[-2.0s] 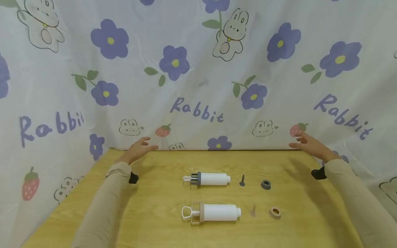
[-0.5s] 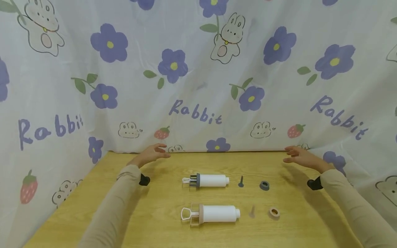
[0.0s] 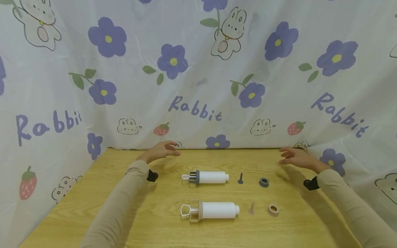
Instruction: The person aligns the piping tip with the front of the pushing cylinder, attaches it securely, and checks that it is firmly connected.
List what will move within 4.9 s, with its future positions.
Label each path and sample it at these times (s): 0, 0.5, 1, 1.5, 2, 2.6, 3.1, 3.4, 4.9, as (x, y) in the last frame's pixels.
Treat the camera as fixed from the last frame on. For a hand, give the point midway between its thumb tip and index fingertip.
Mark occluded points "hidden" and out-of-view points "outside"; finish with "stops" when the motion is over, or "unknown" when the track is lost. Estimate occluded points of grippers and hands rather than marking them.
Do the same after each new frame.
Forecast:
left hand: (174, 149) (184, 150) (195, 151) (205, 156) (210, 156) (223, 161) (229, 166) (234, 169) (236, 179)
right hand: (272, 155) (268, 161) (265, 164) (264, 166) (263, 168) (260, 169) (258, 171) (257, 172) (254, 179)

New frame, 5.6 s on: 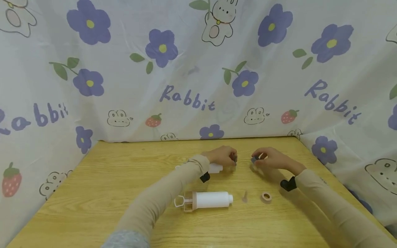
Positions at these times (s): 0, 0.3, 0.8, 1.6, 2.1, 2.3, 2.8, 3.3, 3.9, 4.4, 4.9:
gray piping tip: (235, 163) (238, 157) (238, 152) (247, 152) (254, 151) (253, 152) (254, 151) (252, 152) (252, 151) (251, 153) (250, 154)
gray coupler ring: (255, 160) (254, 153) (253, 150) (245, 154) (250, 152) (249, 154) (249, 153) (247, 154) (248, 154) (247, 155) (245, 156)
left hand: (229, 163) (228, 158) (228, 153) (236, 154) (241, 151) (240, 153) (231, 149) (206, 146) (198, 145) (190, 149) (189, 160)
right hand: (246, 158) (246, 153) (246, 148) (238, 152) (242, 150) (242, 152) (242, 151) (241, 152) (242, 152) (241, 153) (239, 154)

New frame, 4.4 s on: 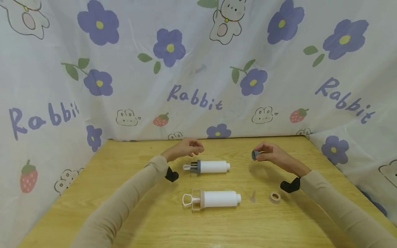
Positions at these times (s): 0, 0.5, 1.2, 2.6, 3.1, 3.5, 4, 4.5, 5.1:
white piping syringe with gray collar: (210, 167) (210, 167) (210, 167) (218, 155) (221, 154) stops
gray piping tip: (260, 154) (258, 154) (257, 155) hidden (248, 155) stops
gray coupler ring: (255, 155) (253, 156) (252, 157) (240, 155) (243, 155) stops
left hand: (197, 149) (197, 159) (199, 163) (206, 151) (209, 151) stops
right hand: (249, 153) (247, 154) (245, 155) (233, 151) (235, 150) (237, 146) (237, 151) (236, 150) (237, 148)

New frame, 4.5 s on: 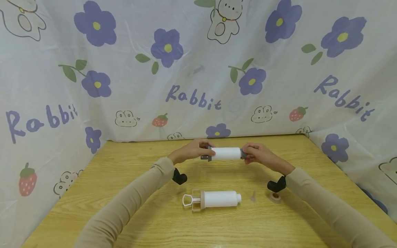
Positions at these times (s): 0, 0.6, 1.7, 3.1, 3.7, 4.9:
left hand: (209, 151) (210, 151) (212, 150) (213, 150) (212, 149) (202, 156)

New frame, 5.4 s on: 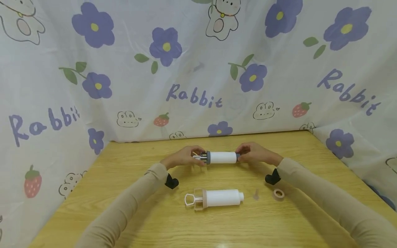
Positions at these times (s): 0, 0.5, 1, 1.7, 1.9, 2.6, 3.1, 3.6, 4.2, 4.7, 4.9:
left hand: (200, 158) (199, 159) (199, 159) (196, 154) (193, 151) (198, 149) (210, 153) (231, 167) (237, 172) (251, 180) (252, 181)
right hand: (231, 155) (229, 156) (229, 156) (234, 151) (241, 149) (259, 150) (260, 156) (265, 167) (272, 176) (273, 183) (273, 184)

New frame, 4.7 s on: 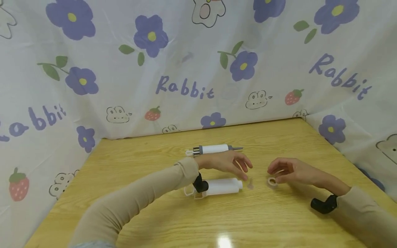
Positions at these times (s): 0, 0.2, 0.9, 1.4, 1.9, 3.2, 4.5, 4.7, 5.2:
pale pink piping tip: (251, 184) (251, 184) (252, 183) (252, 182) (248, 167) (239, 151) (244, 151) stops
pale pink coupler ring: (272, 183) (272, 182) (272, 181) (272, 182) (266, 167) (238, 151) stops
left hand: (243, 172) (245, 173) (248, 183) (246, 184) (243, 172) (222, 156) (227, 151) stops
right hand: (266, 173) (265, 174) (262, 180) (260, 182) (256, 165) (231, 150) stops

